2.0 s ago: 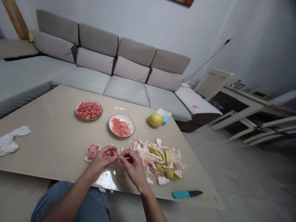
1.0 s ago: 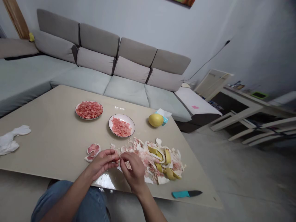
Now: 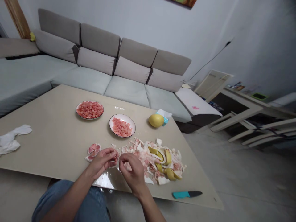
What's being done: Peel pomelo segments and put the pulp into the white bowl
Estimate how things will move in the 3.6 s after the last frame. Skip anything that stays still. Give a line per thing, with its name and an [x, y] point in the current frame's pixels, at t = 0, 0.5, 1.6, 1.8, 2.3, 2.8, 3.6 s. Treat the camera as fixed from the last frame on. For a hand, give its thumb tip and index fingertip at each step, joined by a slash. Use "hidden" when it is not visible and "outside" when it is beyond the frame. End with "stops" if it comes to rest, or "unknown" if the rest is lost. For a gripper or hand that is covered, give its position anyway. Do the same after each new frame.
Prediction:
left hand: [117, 153]/[118, 155] [117, 154]/[118, 156] [114, 150]/[113, 150] [114, 150]/[113, 149] [118, 154]/[118, 153] [116, 154]/[116, 152] [115, 150]/[113, 148]
right hand: [122, 160]/[120, 163] [125, 163]/[122, 166] [151, 157]/[150, 154] [150, 156]/[148, 148] [122, 159]/[124, 149] [119, 158]/[120, 154] [136, 145]/[133, 141]

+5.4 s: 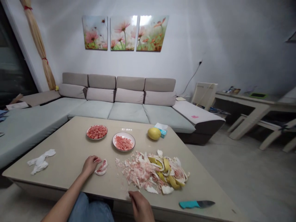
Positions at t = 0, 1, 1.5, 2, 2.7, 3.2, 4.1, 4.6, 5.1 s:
pink pomelo segment: hidden [118, 168] [117, 172] [117, 174] [118, 176] [118, 178] [119, 182] [117, 183] [116, 186]
right hand: [133, 198]/[127, 193] [120, 173]/[118, 174] [121, 175]/[118, 178] [122, 181]/[119, 184] [123, 182]/[122, 186] [125, 182]/[128, 185] [115, 189]/[119, 190] [114, 188]/[118, 192] [115, 185]/[117, 198]

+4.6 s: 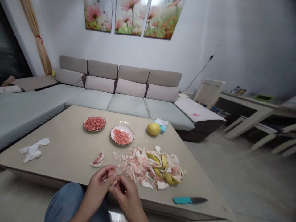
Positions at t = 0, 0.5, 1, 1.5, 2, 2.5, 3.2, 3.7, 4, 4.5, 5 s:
pink pomelo segment: [113, 181] [112, 185] [115, 185] [114, 187] [115, 181] [116, 181] [116, 179] [106, 182] [107, 178] [117, 164] [115, 160]
thin pale pomelo membrane: hidden hidden [120, 184] [122, 185] [122, 177] [121, 176] [124, 175] [149, 157] [147, 153] hidden hidden
left hand: [116, 172]/[116, 168] [117, 174]/[117, 169] [120, 175]/[120, 169] [119, 174]/[121, 170] [118, 173]/[120, 168] [119, 173]/[121, 170] [117, 173]/[121, 172] [109, 177]/[112, 174] [106, 175]/[111, 170] [116, 161]/[119, 157] [116, 156]/[119, 154]
right hand: [110, 186]/[114, 190] [111, 184]/[112, 197] [120, 183]/[124, 196] [127, 181]/[129, 195] [121, 180]/[125, 167] [125, 175]/[123, 178] [129, 175]/[125, 175] [150, 159]/[147, 157] [148, 152]/[147, 153] [127, 163]/[126, 158] [124, 158]/[121, 159]

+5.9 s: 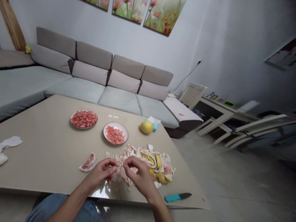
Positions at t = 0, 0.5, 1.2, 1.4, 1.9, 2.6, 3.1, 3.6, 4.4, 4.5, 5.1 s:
pink pomelo segment: [110, 173] [109, 175] [111, 175] [111, 175] [110, 172] [109, 171] [106, 159] [112, 162] stops
left hand: [116, 167]/[118, 166] [118, 170]/[119, 173] [118, 170]/[118, 176] [118, 170]/[117, 177] [114, 162]/[119, 167] [112, 158]/[116, 166] [110, 157]/[109, 154] [115, 162]/[114, 159] [115, 163]/[115, 161] [114, 162]/[115, 160] [112, 161]/[114, 156]
right hand: [126, 165]/[125, 169] [122, 166]/[121, 170] [122, 169]/[119, 165] [119, 168]/[118, 174] [134, 163]/[130, 163] [119, 163]/[117, 165] [121, 137]/[119, 135] [115, 166]/[115, 161] [117, 165]/[116, 162] [118, 165]/[116, 161] [123, 159]/[120, 159]

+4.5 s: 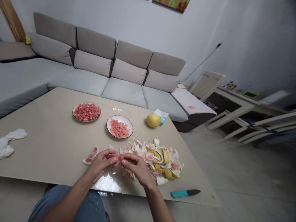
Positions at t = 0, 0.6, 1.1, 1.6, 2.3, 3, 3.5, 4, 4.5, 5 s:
pink pomelo segment: [115, 159] [114, 158] [114, 158] [112, 155] [107, 153] [112, 155] [112, 154] [109, 151] [114, 155] [117, 156]
bit of pink pomelo pulp: hidden [126, 157] [126, 155] [124, 134] [120, 130] hidden hidden hidden hidden hidden
left hand: [117, 158]/[118, 155] [116, 157]/[117, 151] [115, 156]/[117, 154] [115, 153]/[115, 152] [115, 153]/[114, 152] [117, 155]/[115, 153] [113, 151]/[113, 148] [114, 151]/[112, 147] [116, 155]/[115, 152] [118, 157]/[116, 154]
right hand: [122, 161]/[120, 157] [127, 155]/[125, 155] [130, 152]/[125, 151] [123, 132]/[121, 134] [121, 131]/[119, 124] [118, 153]/[116, 153] [123, 145]/[120, 144] [116, 145]/[114, 141] [118, 157]/[118, 154] [123, 156]/[123, 153]

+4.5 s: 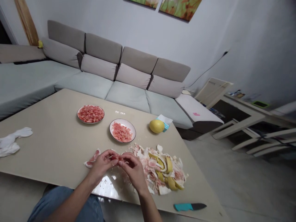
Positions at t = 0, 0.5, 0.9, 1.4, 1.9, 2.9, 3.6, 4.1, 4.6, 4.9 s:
pink pomelo segment: [117, 159] [119, 160] [117, 161] [116, 164] [114, 164] [116, 163] [118, 165] [116, 163] [120, 129] [121, 129]
left hand: [119, 160]/[117, 156] [120, 162]/[118, 158] [117, 161]/[117, 156] [123, 165]/[124, 164] [120, 165]/[120, 168] [121, 163]/[120, 162] [122, 165]/[122, 165] [121, 162]/[120, 162] [123, 132]/[124, 132] [124, 132]/[123, 134]
right hand: [120, 161]/[120, 159] [126, 161]/[126, 157] [128, 162]/[128, 158] [127, 162]/[126, 158] [128, 163]/[127, 159] [123, 166]/[121, 164] [123, 165]/[122, 165] [129, 160]/[129, 160] [133, 162]/[131, 160] [135, 162]/[132, 159]

